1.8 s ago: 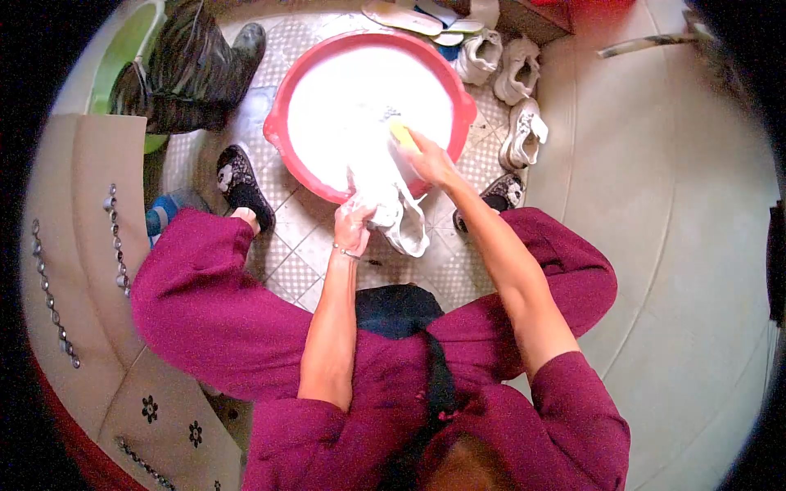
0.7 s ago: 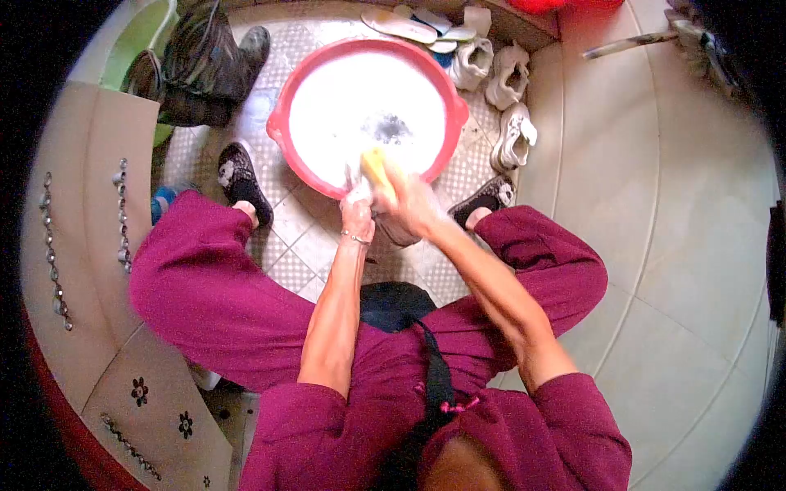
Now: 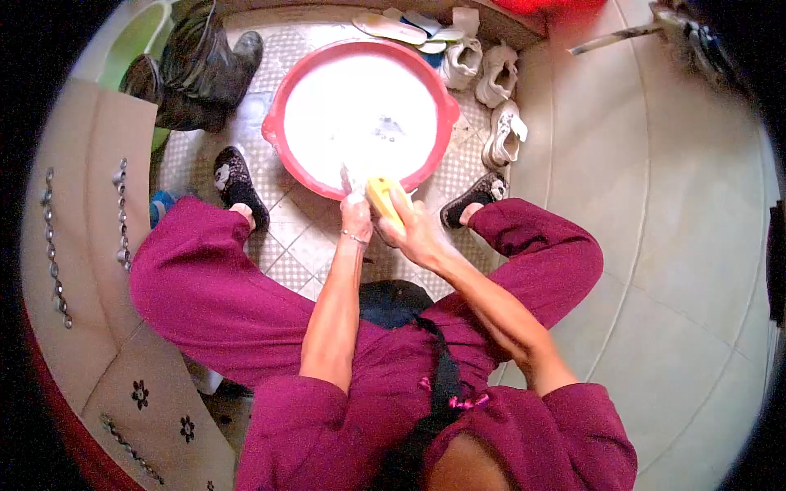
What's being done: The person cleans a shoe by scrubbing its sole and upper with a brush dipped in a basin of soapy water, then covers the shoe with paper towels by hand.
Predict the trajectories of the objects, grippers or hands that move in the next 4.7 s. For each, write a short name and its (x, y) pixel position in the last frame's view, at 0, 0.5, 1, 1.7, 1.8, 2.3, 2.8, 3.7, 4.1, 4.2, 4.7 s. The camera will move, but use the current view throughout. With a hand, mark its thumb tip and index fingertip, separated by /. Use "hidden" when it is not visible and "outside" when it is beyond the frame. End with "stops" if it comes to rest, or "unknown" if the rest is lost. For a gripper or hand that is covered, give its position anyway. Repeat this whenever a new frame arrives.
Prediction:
white sneaker: (378, 211) (384, 209) (384, 208) (384, 229) (388, 219) (388, 210) (390, 203) (391, 212) (376, 212) (371, 208) (380, 217)
yellow scrub brush: (384, 203) (391, 175) (405, 180) (398, 210) (403, 186) (426, 168) (405, 132) (442, 178) (403, 194) (405, 190) (370, 182)
left hand: (371, 189)/(374, 178) (373, 196)/(377, 184) (376, 200)/(377, 186) (378, 197)/(383, 186) (378, 196)/(382, 187) (381, 201)/(388, 186) (373, 185)/(386, 178) (369, 197)/(371, 186) (360, 196)/(361, 185) (359, 192)/(362, 184) (370, 186)/(372, 179)
right hand: (387, 213)/(397, 177) (389, 199)/(397, 174) (407, 195)/(410, 169) (403, 226)/(406, 192) (399, 215)/(405, 182) (435, 185)/(425, 172) (412, 167)/(410, 140) (427, 206)/(441, 200) (420, 216)/(422, 175) (417, 217)/(411, 176) (378, 192)/(378, 168)

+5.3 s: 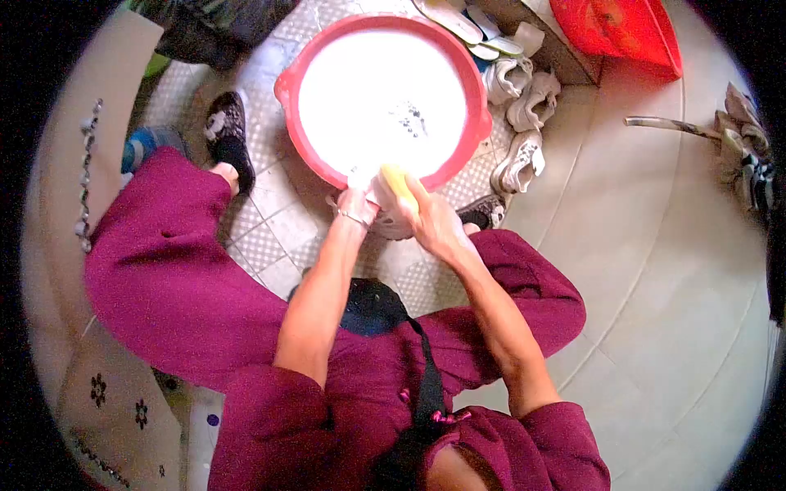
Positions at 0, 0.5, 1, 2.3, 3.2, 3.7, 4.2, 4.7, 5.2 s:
yellow scrub brush: (399, 189) (409, 201) (394, 192) (378, 152) (398, 135) (392, 177) (378, 159) (384, 136) (377, 154)
right hand: (398, 203)/(406, 174) (407, 216)/(415, 185) (398, 205)/(405, 177) (386, 169)/(394, 151) (402, 140)/(411, 120) (399, 195)/(404, 167) (384, 175)/(390, 156) (388, 141)/(399, 129) (382, 174)/(393, 149)

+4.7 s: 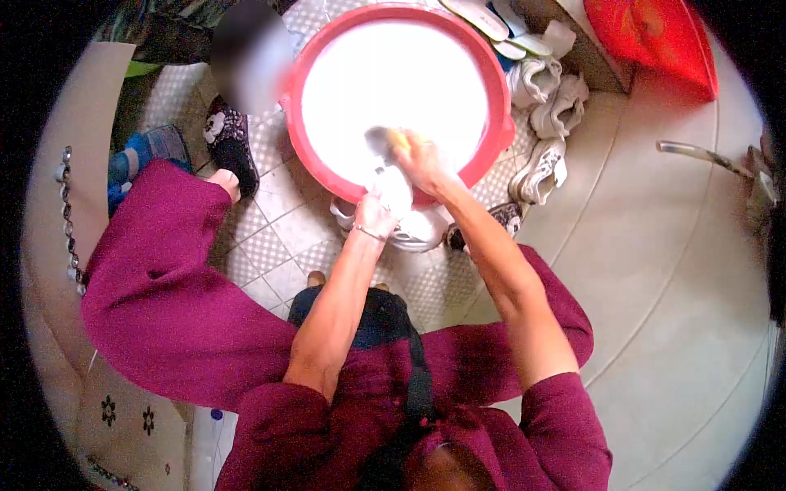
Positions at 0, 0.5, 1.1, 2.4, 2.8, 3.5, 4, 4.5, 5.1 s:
yellow scrub brush: (397, 142) (387, 165) (413, 209) (420, 187) (419, 190) (421, 219) (420, 191) (431, 171) (423, 185)
right hand: (401, 149)/(414, 134) (392, 187)/(405, 159) (421, 227)/(430, 192) (416, 210)/(435, 182) (417, 211)/(433, 185) (412, 238)/(433, 209) (413, 216)/(426, 185) (424, 183)/(436, 162) (416, 206)/(429, 185)

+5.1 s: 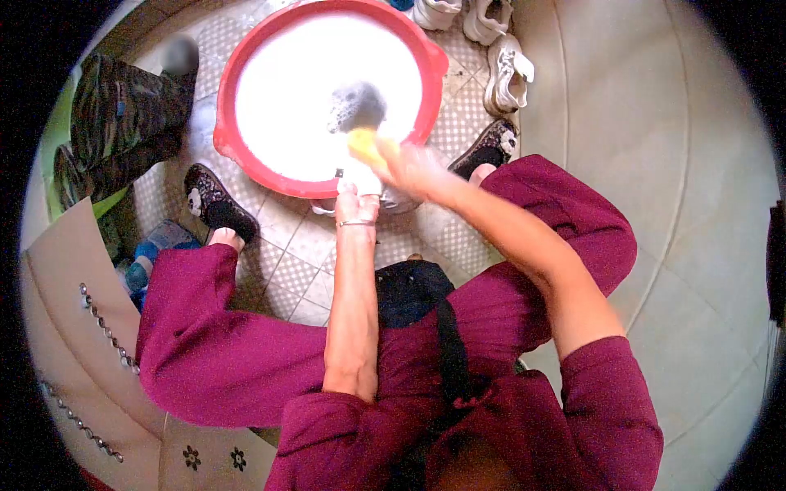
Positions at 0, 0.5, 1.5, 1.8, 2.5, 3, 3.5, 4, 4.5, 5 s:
yellow scrub brush: (368, 150) (370, 103) stops
left hand: (344, 183)/(353, 167) (342, 183)/(350, 172) (344, 180)/(352, 174) (346, 180)/(353, 173) (348, 179)/(353, 175) (359, 177)/(360, 171) stops
right hand: (380, 171)/(385, 145) (377, 119)/(377, 97) (383, 177)/(383, 174) (384, 176)/(385, 174) (383, 180)/(388, 176) (393, 182)/(397, 177) (394, 175)/(396, 176) (392, 175)/(391, 175) (387, 176)/(389, 173) (395, 172)/(395, 169)

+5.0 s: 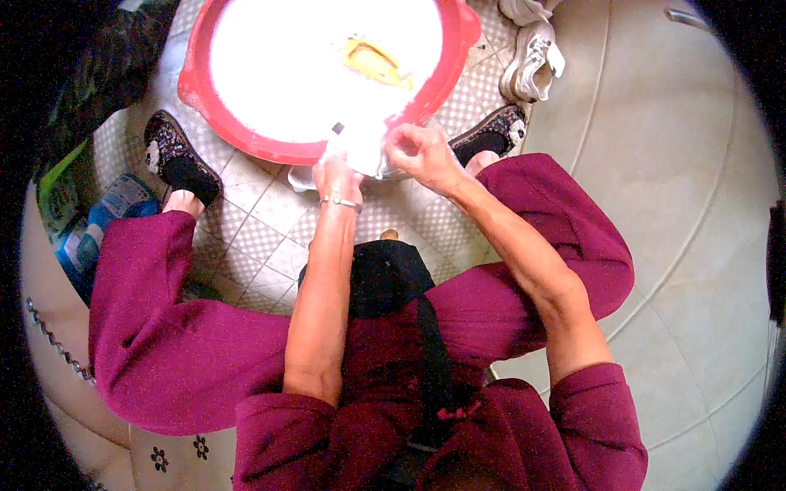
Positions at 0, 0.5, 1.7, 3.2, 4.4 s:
white sneaker: (365, 157) (362, 156) (362, 156) (369, 197) (396, 288)
left hand: (343, 140)/(347, 132) (341, 141)/(346, 133) (335, 138)/(345, 134) (338, 157)/(352, 146) (371, 283)/(367, 274)
right hand: (392, 149)/(393, 144) (381, 152)/(385, 147) (381, 154)/(384, 149) (380, 193)/(385, 173) (397, 260)/(394, 245)

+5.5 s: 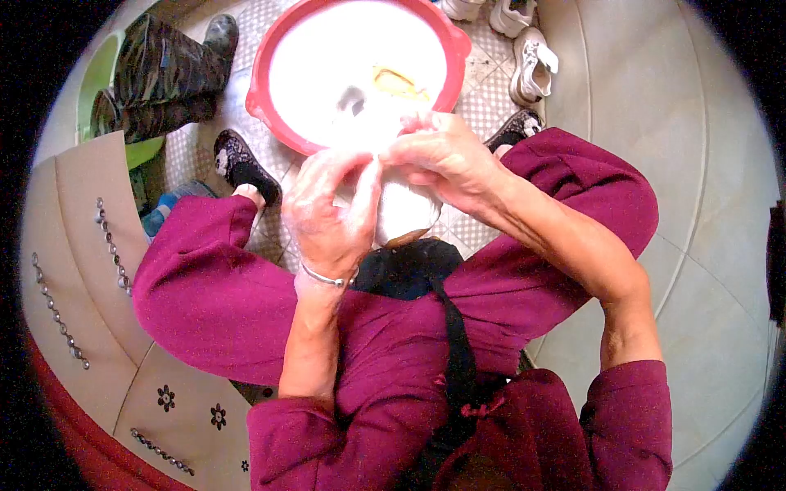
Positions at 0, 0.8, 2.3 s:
white sneaker: (393, 184) (387, 173) (390, 160)
left hand: (372, 169)/(366, 159) (348, 160)/(353, 158) (346, 130)/(356, 133)
right hand: (386, 157)/(390, 141) (386, 150)/(393, 137) (391, 144)/(414, 133)

